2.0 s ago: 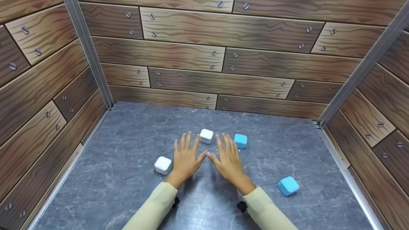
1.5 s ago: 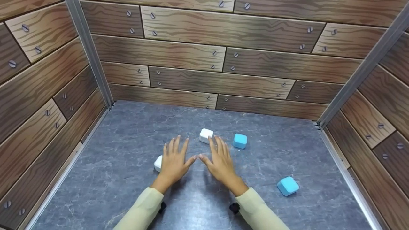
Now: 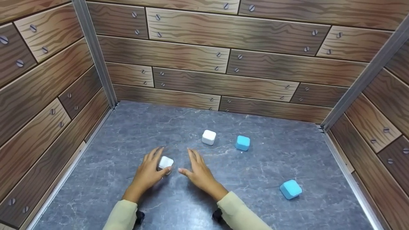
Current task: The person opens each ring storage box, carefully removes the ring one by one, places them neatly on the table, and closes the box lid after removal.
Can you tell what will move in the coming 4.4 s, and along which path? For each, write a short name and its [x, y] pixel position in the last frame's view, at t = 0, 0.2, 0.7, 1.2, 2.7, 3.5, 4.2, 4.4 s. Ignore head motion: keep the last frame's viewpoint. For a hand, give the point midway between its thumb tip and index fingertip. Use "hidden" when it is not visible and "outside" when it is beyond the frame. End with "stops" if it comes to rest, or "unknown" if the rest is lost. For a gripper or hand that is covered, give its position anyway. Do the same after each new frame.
white ring box: [166, 164] [166, 164] [166, 164] [165, 165] [172, 168] [180, 170] stops
left hand: [175, 158] [174, 160] [169, 163] [169, 164] [178, 167] [184, 168] stops
right hand: [190, 160] [185, 162] [179, 164] [175, 165] [181, 169] [192, 173] [195, 175] [195, 176]

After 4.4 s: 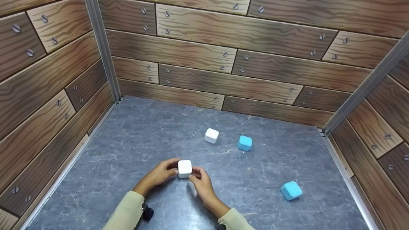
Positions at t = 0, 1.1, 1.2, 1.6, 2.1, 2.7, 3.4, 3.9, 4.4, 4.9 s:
right hand: [197, 174] [193, 179] [193, 180] [191, 179] [193, 173] [188, 172] [187, 171] [188, 170] [189, 166] [190, 164]

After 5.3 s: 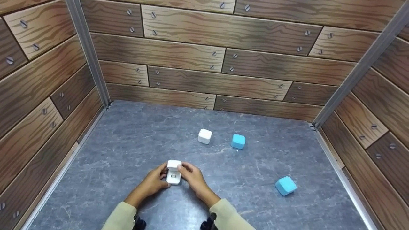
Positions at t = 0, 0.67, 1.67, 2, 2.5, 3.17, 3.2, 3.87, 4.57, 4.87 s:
small metal ring: [173, 176] [173, 176] [173, 176] [173, 175] [173, 175] [174, 175] [174, 175] [174, 176] [172, 185] [172, 193]
right hand: [186, 166] [187, 174] [181, 177] [181, 177] [181, 177] [181, 176] [181, 176] [182, 177] [181, 188] [179, 194]

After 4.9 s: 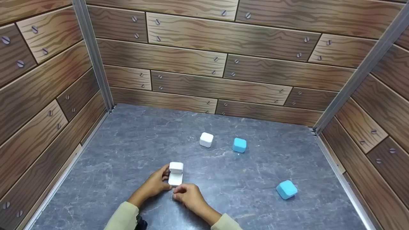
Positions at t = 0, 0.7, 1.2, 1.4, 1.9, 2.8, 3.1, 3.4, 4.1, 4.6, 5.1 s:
right hand: [181, 196] [180, 198] [180, 199] [180, 198] [181, 193] [189, 169] [187, 167] [186, 167] [184, 169] [184, 171] [183, 177]

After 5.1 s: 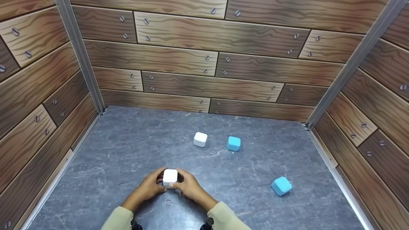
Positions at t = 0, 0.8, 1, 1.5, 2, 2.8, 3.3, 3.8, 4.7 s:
left hand: [174, 180] [175, 181] [177, 178] [180, 166] [188, 151] [200, 138] [202, 139] [203, 141] [205, 145]
right hand: [178, 178] [179, 178] [180, 177] [187, 169] [199, 155] [211, 143] [212, 142] [210, 141] [211, 145]

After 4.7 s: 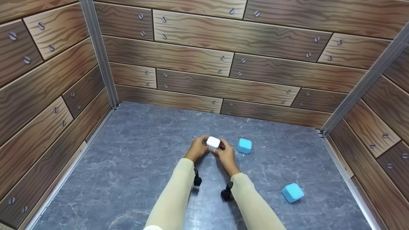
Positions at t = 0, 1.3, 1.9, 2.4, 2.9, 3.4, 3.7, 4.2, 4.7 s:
white ring box: [213, 144] [217, 151] [217, 152] [218, 151] [218, 152] [220, 156] [221, 160] [221, 165] [221, 172]
left hand: [215, 146] [218, 153] [220, 153] [221, 155] [223, 155] [224, 158] [226, 162] [226, 167] [224, 173]
right hand: [222, 146] [228, 155] [230, 154] [228, 153] [227, 154] [228, 156] [228, 159] [228, 165] [228, 172]

